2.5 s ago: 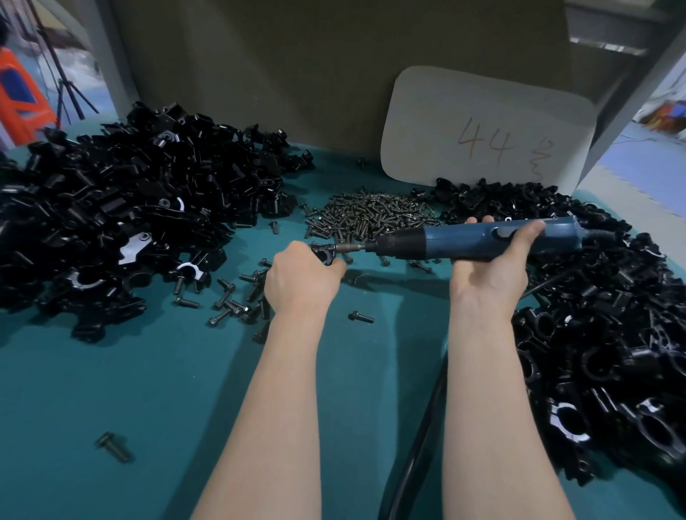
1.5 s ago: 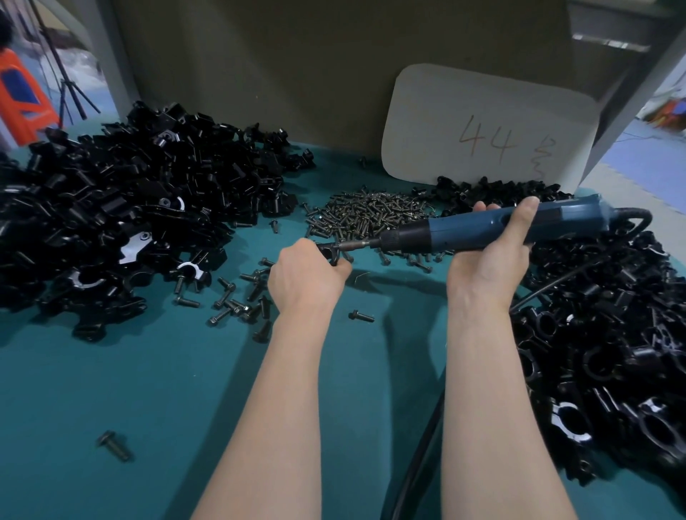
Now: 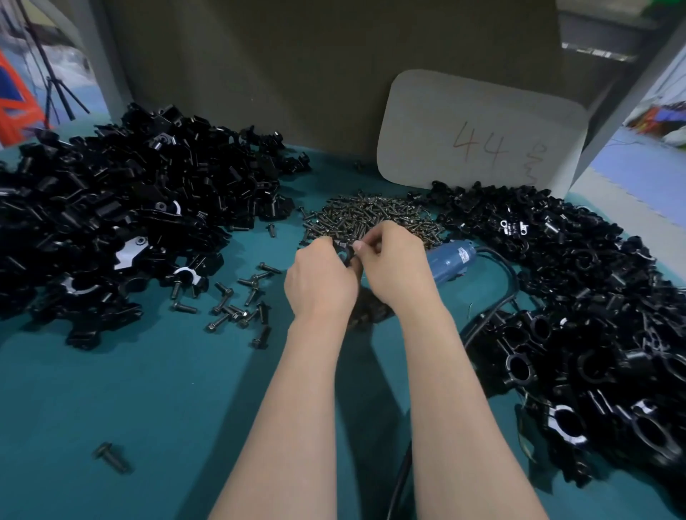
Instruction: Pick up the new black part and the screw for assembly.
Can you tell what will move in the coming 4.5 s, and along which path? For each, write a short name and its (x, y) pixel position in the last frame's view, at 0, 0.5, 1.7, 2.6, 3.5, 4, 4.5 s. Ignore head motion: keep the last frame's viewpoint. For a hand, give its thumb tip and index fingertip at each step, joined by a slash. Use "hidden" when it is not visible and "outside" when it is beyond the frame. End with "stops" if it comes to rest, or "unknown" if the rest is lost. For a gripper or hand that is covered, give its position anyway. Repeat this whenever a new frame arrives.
black clamp part: (341, 251) (339, 255) (331, 248) (333, 251) (334, 253) (321, 247) (280, 215)
left hand: (352, 247)/(334, 251) (351, 250)/(333, 255) (346, 249)/(324, 238) (348, 246)/(335, 253) (349, 251)/(328, 248) (337, 239)/(326, 243) (292, 203)/(294, 207)
right hand: (356, 236)/(361, 244) (348, 237)/(350, 242) (342, 238)/(347, 238) (348, 237)/(349, 236) (354, 240)/(349, 237) (358, 231)/(356, 229) (347, 263)/(347, 250)

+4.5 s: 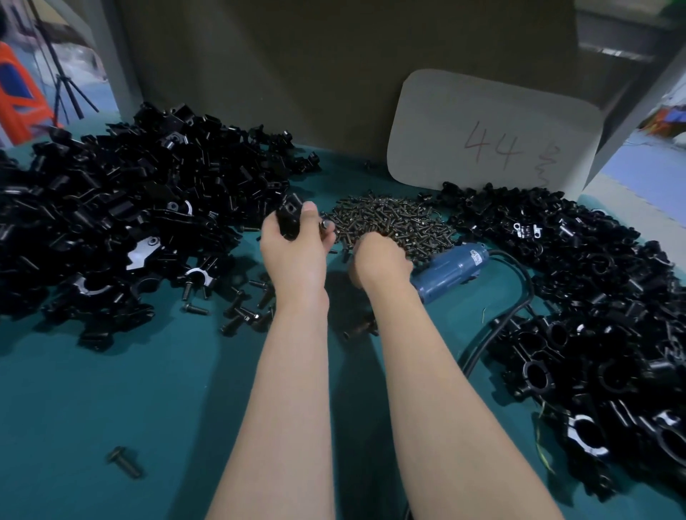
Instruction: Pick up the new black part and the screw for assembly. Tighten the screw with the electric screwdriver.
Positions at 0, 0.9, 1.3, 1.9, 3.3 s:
black clamp part: (293, 217) (364, 243) (367, 245) (361, 247) (334, 239)
left hand: (305, 204)/(308, 208) (384, 233)/(366, 245) (383, 242)/(368, 253) (380, 236)/(363, 251) (350, 227)/(349, 237)
right hand: (358, 265)/(358, 252) (395, 229)/(392, 230) (394, 234)/(387, 235) (384, 231)/(376, 227) (414, 255)/(471, 257)

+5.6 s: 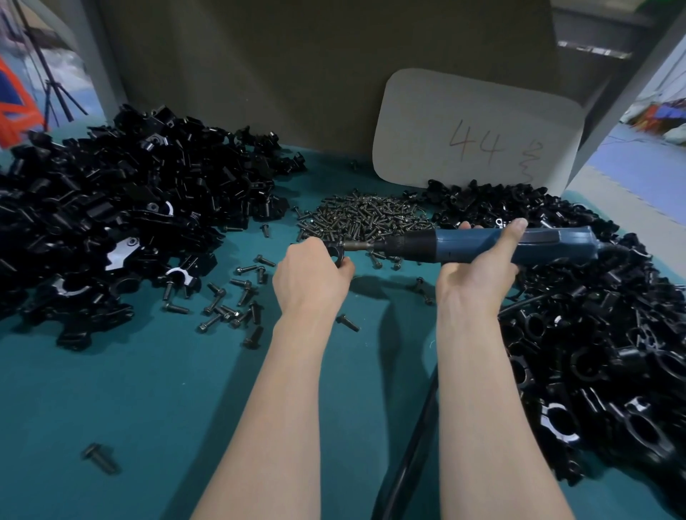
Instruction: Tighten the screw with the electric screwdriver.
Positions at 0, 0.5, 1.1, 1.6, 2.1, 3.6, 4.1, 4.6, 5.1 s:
blue electric screwdriver: hidden hidden (474, 234) (492, 225) (509, 219) (499, 192) (495, 159) (480, 147) (502, 164)
black clamp part: (333, 252) (332, 252) (331, 256) (340, 304) (348, 307) (320, 248) (310, 242) stops
left hand: (339, 255)/(324, 267) (341, 256)/(326, 269) (343, 263)/(329, 270) (350, 291)/(333, 301) (364, 286)/(348, 309) (328, 237)/(330, 248) (325, 235)/(326, 247) (318, 232)/(310, 248) (324, 231)/(327, 247)

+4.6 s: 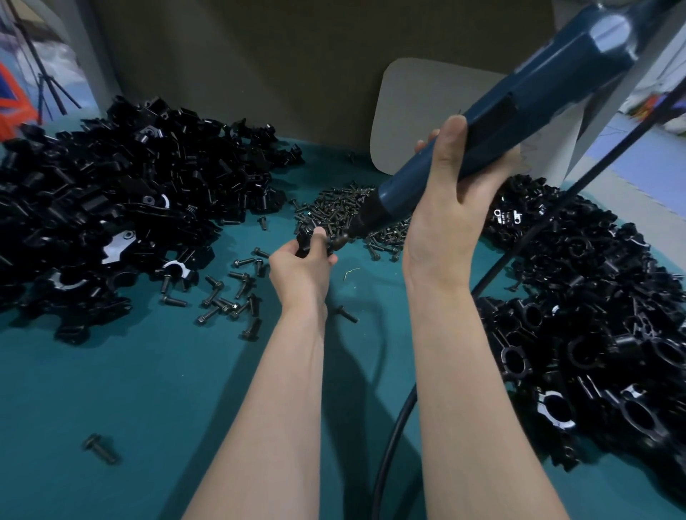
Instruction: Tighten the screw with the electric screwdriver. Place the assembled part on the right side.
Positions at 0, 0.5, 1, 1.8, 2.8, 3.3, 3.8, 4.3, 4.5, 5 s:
blue electric screwdriver: (477, 134) (499, 151) (493, 166) (491, 166) (487, 164) (488, 163) (482, 164) (491, 184) (502, 182) (462, 208)
black clamp part: (308, 238) (310, 235) (310, 240) (308, 239) (304, 239) (305, 240) (301, 237) (296, 238) (294, 234) (281, 228)
left hand: (316, 224)/(308, 240) (322, 223)/(325, 239) (323, 228)/(324, 243) (321, 232)/(322, 243) (317, 232)/(318, 246) (319, 233)/(317, 245) (314, 231)/(316, 245) (306, 224)/(308, 239) (304, 223)/(307, 235) (293, 214)/(296, 225)
right hand: (441, 122)/(474, 117) (485, 133)/(501, 135) (509, 140)/(510, 136) (490, 139)/(521, 123) (492, 132)/(526, 123) (498, 134)/(515, 126) (465, 133)/(485, 129) (493, 145)/(520, 153) (501, 144)/(529, 155) (460, 156)/(500, 183)

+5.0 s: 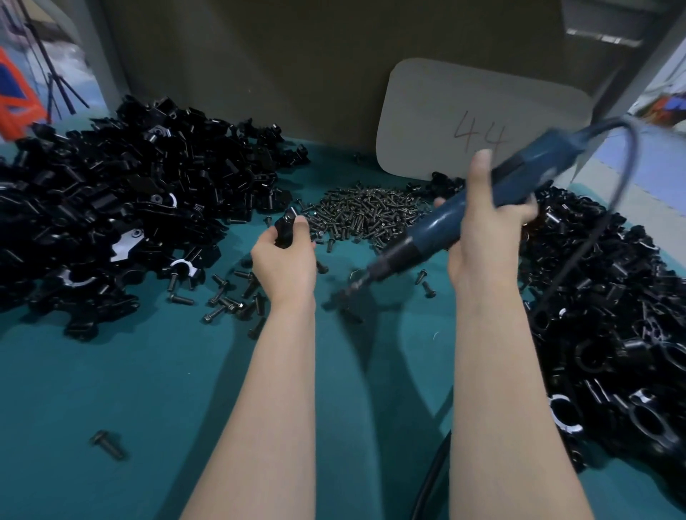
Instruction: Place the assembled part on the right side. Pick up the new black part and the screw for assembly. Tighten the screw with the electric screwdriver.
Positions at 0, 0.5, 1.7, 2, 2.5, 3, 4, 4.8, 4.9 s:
blue electric screwdriver: (469, 209) (411, 271) (402, 279) (402, 279) (402, 279) (402, 279) (412, 273) (425, 231) (427, 227)
black clamp part: (287, 227) (315, 236) (310, 224) (326, 228) (329, 222) (331, 219) (327, 216) (316, 225) (315, 225)
small metal screw: hidden hidden (349, 256) (356, 234) (355, 236) hidden hidden hidden hidden
left hand: (299, 214)/(302, 225) (317, 220)/(325, 229) (312, 210)/(320, 220) (334, 216)/(341, 224) (343, 214)/(346, 218) (343, 208)/(342, 209) (338, 205)/(342, 212) (327, 218)/(328, 225) (325, 218)/(327, 224)
right hand: (467, 156)/(507, 184) (405, 240)/(456, 224) (348, 238)/(342, 241) (359, 227)/(362, 229) (360, 235)/(363, 236) (357, 216)/(356, 240) (405, 240)/(448, 238) (476, 182)/(443, 190) (479, 184)/(439, 191)

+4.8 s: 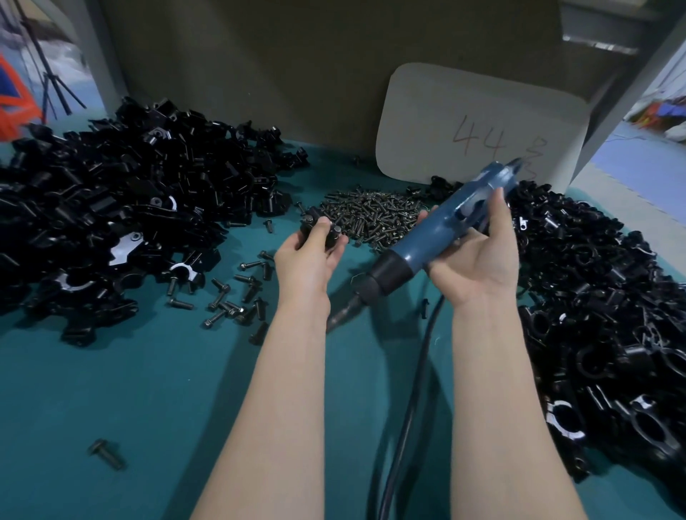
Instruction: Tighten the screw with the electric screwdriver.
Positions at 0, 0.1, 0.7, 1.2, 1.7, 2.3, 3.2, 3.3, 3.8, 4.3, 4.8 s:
blue electric screwdriver: (431, 237) (432, 232) (449, 243) (471, 235) (468, 220) (468, 224) (471, 211) (473, 206) (471, 198) (479, 181) (514, 182)
black clamp part: (317, 228) (317, 229) (311, 231) (305, 233) (305, 233) (305, 235) (304, 236) (304, 236) (303, 238) (305, 233) (337, 257)
left hand: (328, 222)/(329, 229) (326, 222)/(328, 228) (320, 223)/(320, 231) (319, 228)/(320, 235) (319, 223)/(314, 230) (321, 230)/(319, 235) (316, 223)/(313, 233) (317, 225)/(319, 233) (316, 225)/(319, 237) (316, 228)/(321, 244) (345, 246)/(342, 270)
right hand: (478, 187)/(445, 194) (481, 189)/(440, 195) (510, 196)/(470, 209) (512, 200)/(496, 211) (504, 189)/(495, 200) (512, 187)/(502, 199) (491, 183)/(504, 193) (491, 178)/(506, 186) (477, 168)/(501, 171) (470, 155)/(486, 143) (517, 150)/(489, 135)

